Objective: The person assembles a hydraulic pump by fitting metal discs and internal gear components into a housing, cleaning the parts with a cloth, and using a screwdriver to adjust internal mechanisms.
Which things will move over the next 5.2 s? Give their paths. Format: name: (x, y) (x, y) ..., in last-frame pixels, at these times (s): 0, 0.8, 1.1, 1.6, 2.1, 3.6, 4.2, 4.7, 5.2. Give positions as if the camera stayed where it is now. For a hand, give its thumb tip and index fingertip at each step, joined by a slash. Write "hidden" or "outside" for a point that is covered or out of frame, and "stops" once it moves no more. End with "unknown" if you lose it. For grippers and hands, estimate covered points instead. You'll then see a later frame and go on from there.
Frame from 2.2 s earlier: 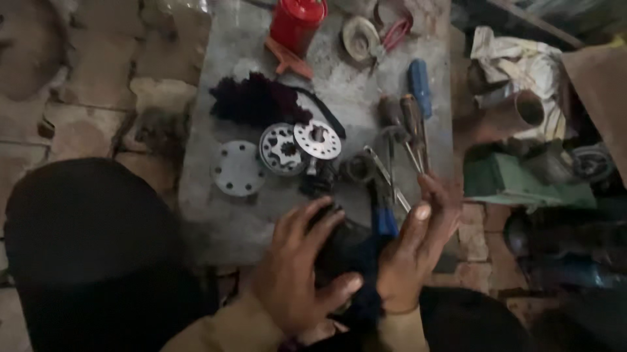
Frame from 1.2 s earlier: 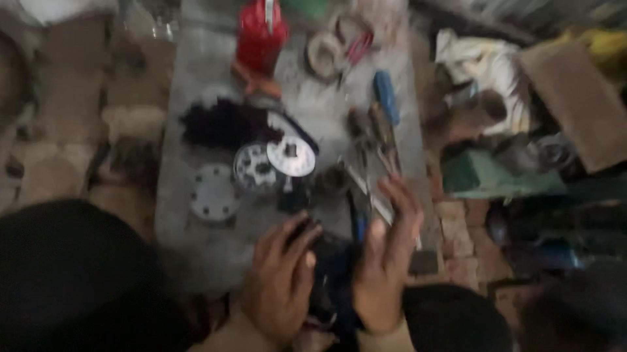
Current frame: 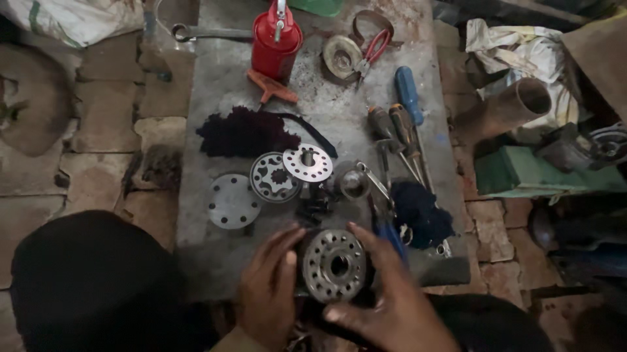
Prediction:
black pump housing with perforated steel face: (331, 268) (324, 274) (332, 274) (338, 277) (321, 294) (298, 276) (297, 280) (309, 284) (305, 285)
short metal sleeve ring: (352, 183) (352, 183) (352, 183) (352, 183) (352, 183) (336, 278) (323, 280) (376, 203) (356, 204)
left hand: (289, 251)/(298, 233) (281, 251)/(290, 231) (280, 246)/(296, 228) (279, 235)/(309, 222) (256, 235)/(315, 235) (251, 235)/(300, 233) (251, 236)/(304, 232) (254, 237)/(301, 236) (252, 239)/(298, 239)
right hand: (330, 304)/(357, 228) (318, 312)/(348, 229) (322, 313)/(362, 234) (325, 314)/(368, 239) (306, 335)/(359, 254) (326, 304)/(345, 291) (314, 310)/(335, 298) (359, 215)/(376, 214) (356, 224)/(370, 213)

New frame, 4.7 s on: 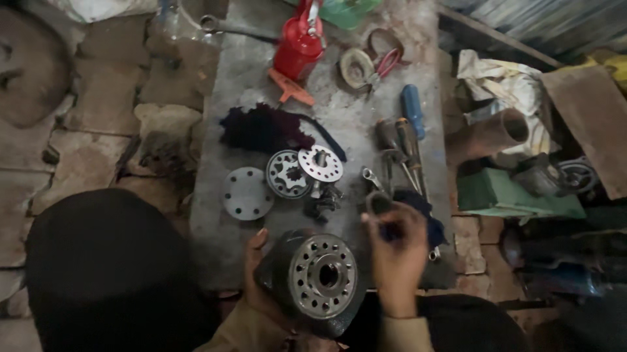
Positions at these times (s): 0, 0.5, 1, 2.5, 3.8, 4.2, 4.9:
black pump housing with perforated steel face: (313, 280) (311, 280) (313, 279) (319, 280) (323, 280) (322, 280) (326, 275)
dark blue cloth: (423, 215) (423, 215) (423, 215) (401, 210) (368, 271) (378, 268) (396, 250)
short metal sleeve ring: (382, 208) (363, 208) stops
left hand: (264, 231)/(308, 233) (262, 233)/(307, 236) (262, 234)/(311, 233) (269, 230)/(309, 233) (294, 227)/(316, 235) (289, 227)/(316, 230) (289, 224)/(320, 231)
right hand: (367, 217)/(383, 219) (365, 226)/(377, 217) (321, 304)/(335, 255) (370, 252)/(378, 224) (351, 298)/(355, 256) (343, 287)/(364, 263) (364, 244)/(378, 235)

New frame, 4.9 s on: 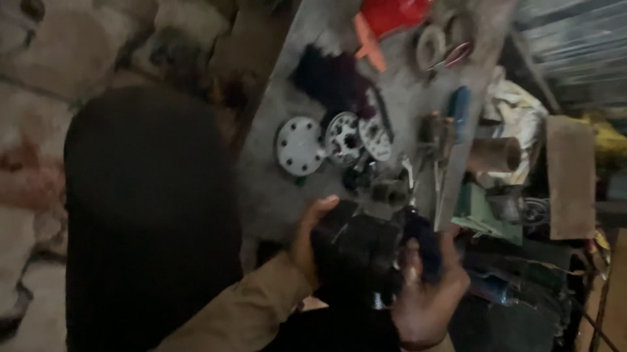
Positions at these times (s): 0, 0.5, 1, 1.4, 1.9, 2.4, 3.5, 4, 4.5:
black pump housing with perforated steel face: (357, 254) (355, 253) (337, 244) (338, 252) (336, 247) (331, 254) (349, 246) (347, 246) (335, 245)
dark blue cloth: (423, 249) (472, 262) (394, 244) (394, 249) (400, 253) (449, 220) (469, 206) stops
left hand: (331, 196)/(361, 213) (319, 192)/(352, 208) (313, 191)/(340, 197) (310, 197)/(339, 208) (311, 193)/(344, 207) (302, 196)/(340, 211) (301, 192)/(345, 204) (301, 191)/(346, 205) (303, 189)/(351, 207)
right hand: (413, 242)/(419, 234) (388, 279)/(425, 249) (380, 266)/(403, 228) (401, 249)/(403, 256) (380, 279)/(411, 239) (455, 204)/(451, 202) (383, 274)/(381, 227) (373, 280)/(380, 226) (386, 259)/(399, 213)

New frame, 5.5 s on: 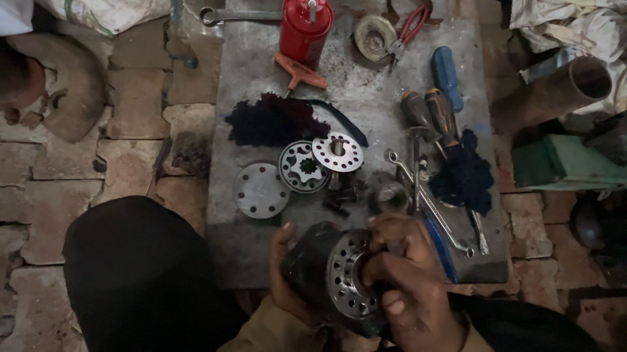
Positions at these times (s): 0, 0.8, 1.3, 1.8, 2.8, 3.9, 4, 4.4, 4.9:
black pump housing with perforated steel face: (333, 276) (336, 275) (336, 277) (333, 276) (340, 273) (316, 267) (311, 269) (328, 275) (329, 270)
dark blue cloth: (462, 176) (462, 176) (462, 176) (462, 176) (526, 167) (353, 261) (350, 274) (358, 235) (387, 279)
right hand: (395, 296)/(369, 278) (386, 288)/(374, 278) (384, 283)/(381, 282) (372, 288)/(373, 280) (528, 187)/(541, 193) (360, 312)/(364, 303) (358, 333)/(379, 318) (376, 267)/(381, 247) (374, 317)/(385, 300)

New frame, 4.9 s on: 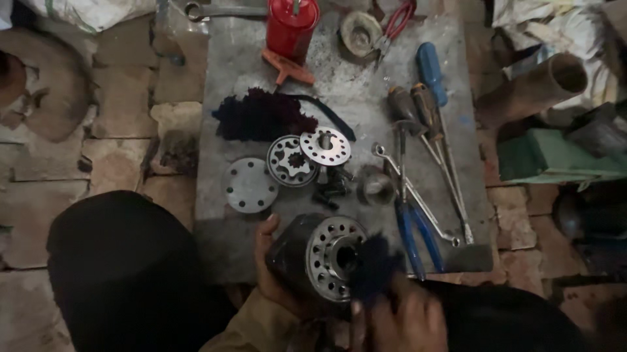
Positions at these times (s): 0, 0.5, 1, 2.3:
black pump housing with perforated steel face: (318, 262) (329, 251) (326, 255) (328, 257)
dark blue cloth: (375, 268) (316, 267) (427, 266) (512, 216)
right hand: (363, 305)/(373, 288) (317, 306)/(311, 288) (420, 277)/(427, 267) (530, 214)/(527, 196)

